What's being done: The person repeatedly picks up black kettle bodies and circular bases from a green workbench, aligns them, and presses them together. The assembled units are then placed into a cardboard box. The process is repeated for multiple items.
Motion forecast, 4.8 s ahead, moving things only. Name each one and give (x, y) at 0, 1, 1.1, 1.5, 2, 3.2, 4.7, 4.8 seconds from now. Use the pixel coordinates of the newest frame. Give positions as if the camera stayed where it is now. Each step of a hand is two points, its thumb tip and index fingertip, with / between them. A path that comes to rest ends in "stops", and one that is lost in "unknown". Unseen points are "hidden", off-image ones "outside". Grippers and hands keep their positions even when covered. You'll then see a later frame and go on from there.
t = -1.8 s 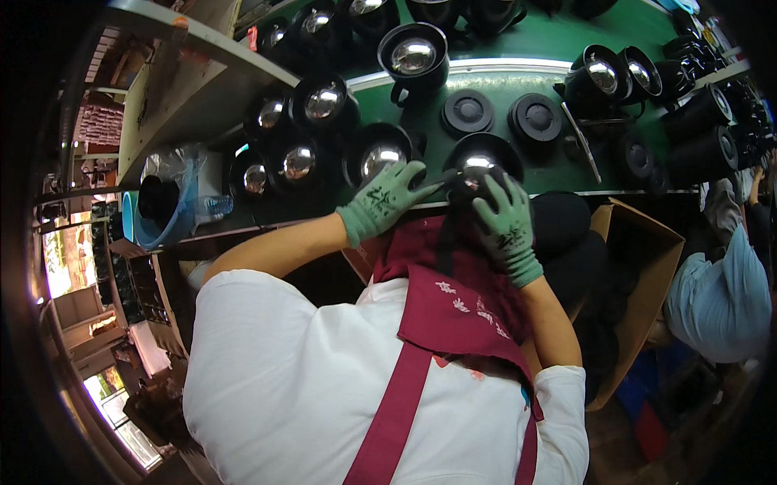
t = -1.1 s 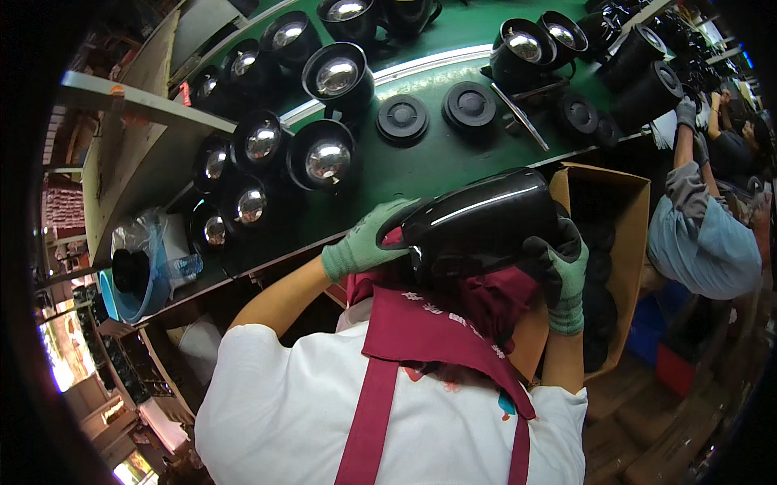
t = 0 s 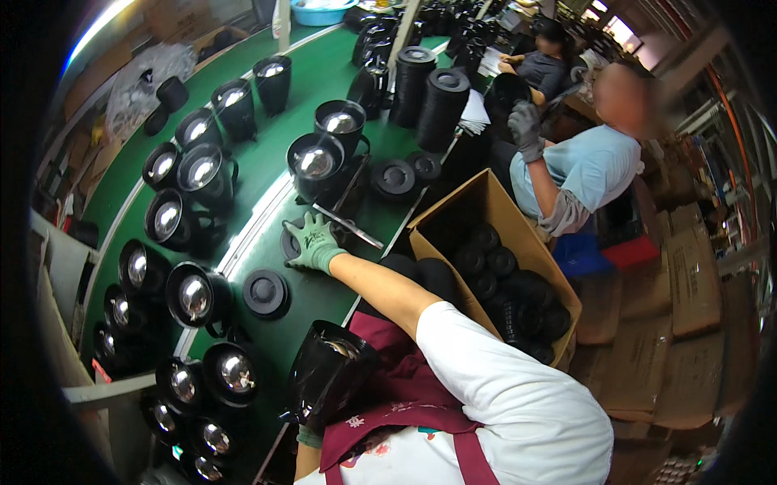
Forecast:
glossy black kettle body: (330, 373) (381, 340) (385, 336) (401, 329) (406, 328) (413, 368) (410, 369) (407, 374)
round black kettle base: (300, 242) (451, 318) (453, 315) (448, 293) (456, 298) (475, 354) (466, 355) (460, 361)
left hand: (326, 361)/(319, 338) (336, 341)/(330, 314) (330, 341)/(323, 315) (336, 329)/(330, 308) (343, 328)/(338, 306) (375, 368)/(380, 338) (375, 373)/(375, 347) (375, 372)/(375, 347)
right hand: (290, 267)/(286, 221) (446, 338)/(439, 287) (444, 341)/(434, 290) (447, 300)/(431, 267) (455, 301)/(439, 274) (475, 369)/(467, 320) (461, 359)/(448, 319) (462, 362)/(450, 318)

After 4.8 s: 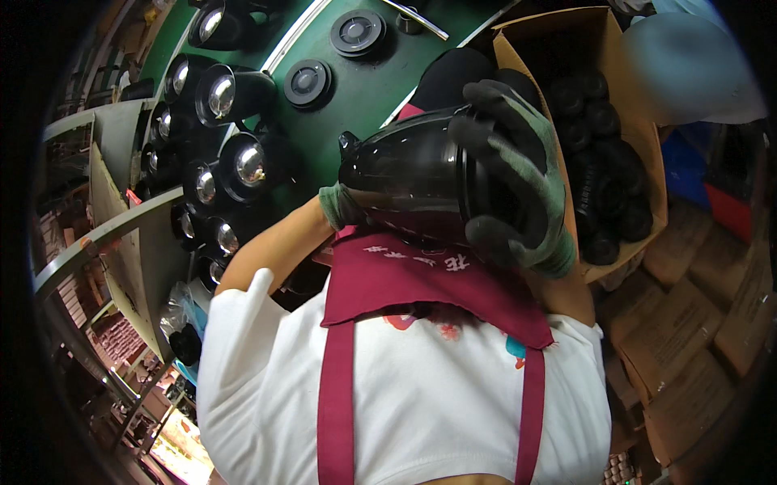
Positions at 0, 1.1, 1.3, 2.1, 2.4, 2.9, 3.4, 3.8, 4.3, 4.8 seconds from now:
glossy black kettle body: (410, 172) (433, 156) (440, 152) (494, 155) (490, 169) (477, 151) (499, 164) stops
round black kettle base: (488, 176) (529, 159) (536, 154) (517, 117) (499, 138) (484, 135) (498, 139) (474, 135) (469, 142) (483, 156)
metal T-handle wrench: (412, 17) (412, 17) (412, 17) (412, 17) (409, 16) (406, 14) (513, 110) (480, 92) (490, 96) (490, 126)
left hand: (398, 174)/(411, 144) (377, 145)/(386, 95) (383, 146)/(388, 94) (413, 163)/(431, 106) (470, 185)/(481, 116) (486, 187)/(473, 123) (506, 89)/(503, 64) (479, 99)/(480, 75) (491, 121)/(463, 96) (459, 136)/(491, 109)
right hand: (494, 181)/(495, 108) (530, 138)/(517, 103) (527, 139)/(522, 94) (514, 130)/(512, 86) (543, 109)/(509, 119) (415, 28)/(434, 11) (539, 124)/(531, 94) (507, 96)/(493, 67) (497, 92)/(485, 70) (516, 138)/(517, 137)

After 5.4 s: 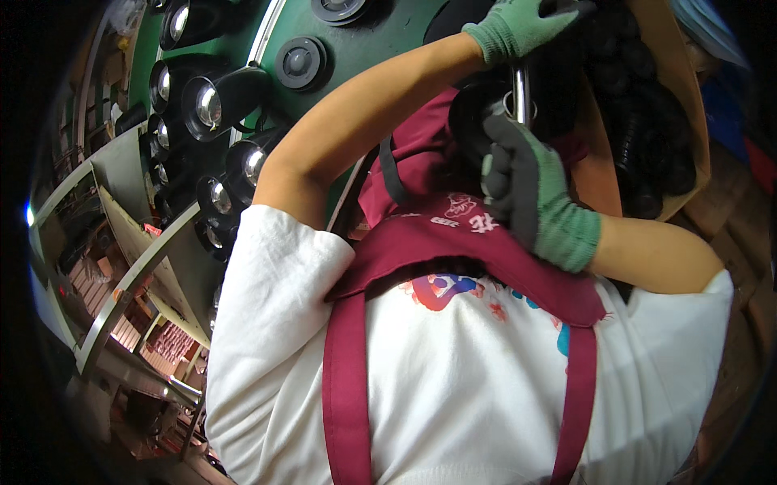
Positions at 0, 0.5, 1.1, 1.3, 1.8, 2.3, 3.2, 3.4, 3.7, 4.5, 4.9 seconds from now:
glossy black kettle body: (483, 136) (483, 136) (483, 136) (483, 136) (483, 136) (483, 136) outside hidden hidden hidden hidden
round black kettle base: (492, 112) (513, 113) (438, 89) (449, 88) (469, 117) (499, 82) outside hidden hidden hidden hidden
metal T-handle wrench: (520, 99) (535, 97) (429, 73) (437, 59) (460, 77) outside outside outside stops
left hand: (570, 4)/(564, 2) (550, 20)/outside (479, 76)/(464, 77) (476, 83)/(458, 78) (438, 96)/(452, 66) (441, 101)/(418, 36) outside outside outside outside outside
right hand: (489, 117)/(507, 150) (544, 27)/(530, 3) (398, 13)/(407, 2) (411, 18)/(412, 14) (472, 43)/(493, 46) outside outside unknown

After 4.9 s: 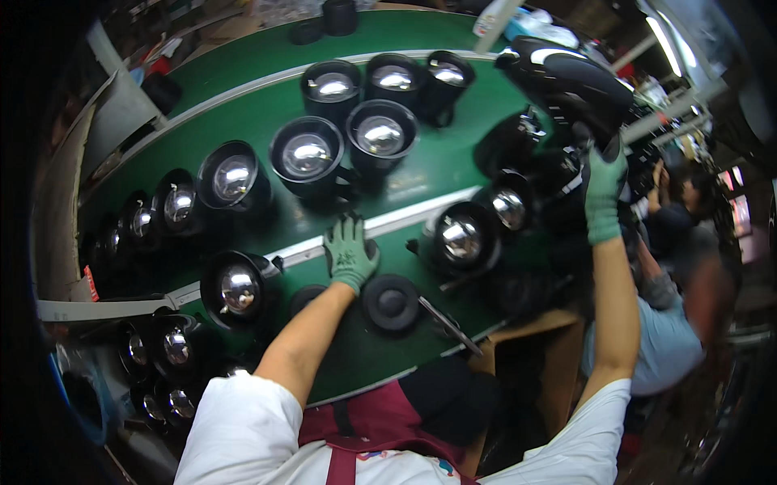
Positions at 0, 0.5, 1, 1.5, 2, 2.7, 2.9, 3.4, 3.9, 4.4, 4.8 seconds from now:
glossy black kettle body: (568, 85) (455, 445) (383, 455) (342, 437) (352, 432) (354, 453) (349, 439) (356, 409) (365, 428) (378, 446) (391, 464)
round black kettle base: (391, 302) (391, 302) (391, 302) (390, 298) (422, 422) (436, 451) (425, 430) (391, 327) stops
round black kettle base: (515, 294) (515, 294) (515, 294) (515, 294) (515, 294) (515, 294) (515, 294) (509, 266) (450, 436) (456, 466) (462, 467)
left hand: (372, 247)/(359, 220) (400, 434)/(427, 405) (336, 455)/(350, 420) (314, 429)/(325, 409) (319, 438)/(330, 413) (316, 440)/(332, 413) (341, 435)/(355, 413) (356, 430)/(366, 406) (339, 430)/(351, 405) (331, 436)/(344, 410) (344, 443)/(356, 416)
right hand: (584, 137)/(608, 125) (504, 452)/(509, 424) (431, 471)/(429, 449) (384, 326)/(393, 295) (414, 448)/(419, 409) outside/(421, 458) (415, 468)/(420, 443) (492, 273)/(522, 245) (432, 474)/(464, 413) outside/(469, 447) outside/(482, 444)

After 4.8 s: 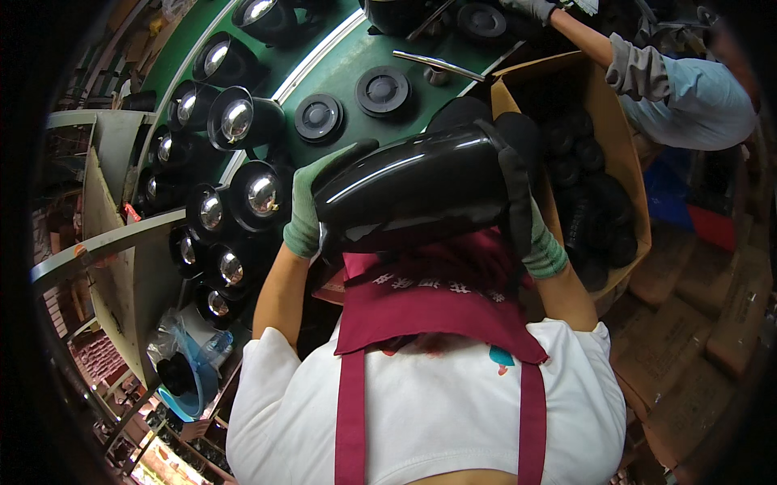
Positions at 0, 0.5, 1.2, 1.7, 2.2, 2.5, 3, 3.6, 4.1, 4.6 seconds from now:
glossy black kettle body: (413, 188) (422, 200) (444, 203) (453, 192) (458, 186) (464, 183) (466, 192) (506, 213) (486, 200) (493, 204)
round black kettle base: (504, 170) (520, 185) (535, 202) (531, 200) (536, 186) (543, 188) (538, 208) (527, 192) (486, 171) (493, 179)
metal T-handle wrench: (438, 67) (438, 67) (438, 67) (438, 67) (438, 67) (438, 67) (438, 67) (438, 67) (438, 66) (513, 146)
left hand: (360, 191)/(359, 151) (369, 193)/(371, 158) (402, 210)/(410, 173) (390, 183)/(389, 149) (401, 184)/(407, 147) (415, 161)/(418, 126) (406, 141)/(427, 146) (468, 183)/(462, 154) (463, 197)/(475, 156) (506, 134)/(519, 107)
right hand: (508, 184)/(505, 124) (496, 187)/(492, 136) (506, 189)/(499, 147) (539, 166)/(510, 137) (531, 153)/(504, 127) (550, 163)/(534, 133) (521, 240)/(543, 173) (543, 174)/(540, 156) (449, 81)/(452, 58) (534, 167)/(532, 143)

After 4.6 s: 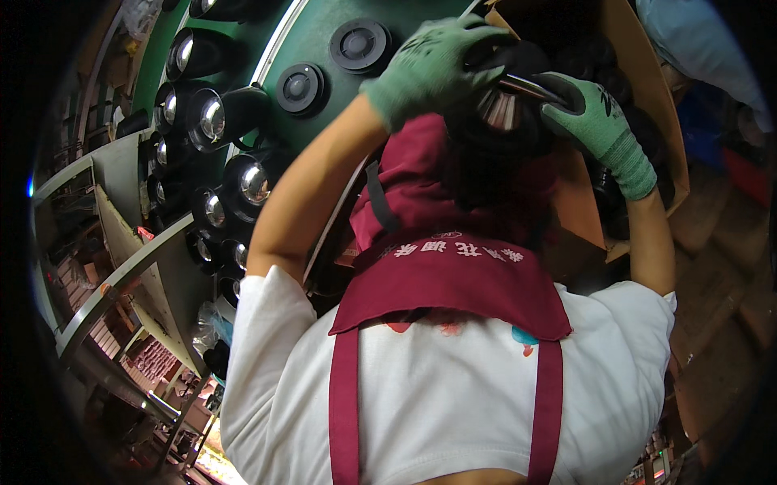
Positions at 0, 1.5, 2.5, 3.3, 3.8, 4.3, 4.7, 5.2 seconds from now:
glossy black kettle body: (495, 155) (495, 155) (495, 155) (495, 155) (426, 69) hidden outside outside
round black kettle base: (498, 124) (465, 112) (466, 132) (502, 107) (361, 33) hidden hidden hidden
metal T-handle wrench: (507, 87) (467, 89) (464, 86) (491, 4) outside (429, 0) stops
left hand: (501, 71)/(513, 37) (452, 86)/(438, 50) (450, 111)/(443, 92) (471, 107)/(462, 36) (370, 91)/(339, 47) outside/(286, 1) (329, 19)/(299, 18) (332, 18)/(301, 17)
right hand: (545, 107)/(541, 77) (446, 52)/(436, 54) (454, 62)/(464, 68) (512, 26)/(515, 18) (468, 9)/outside unknown

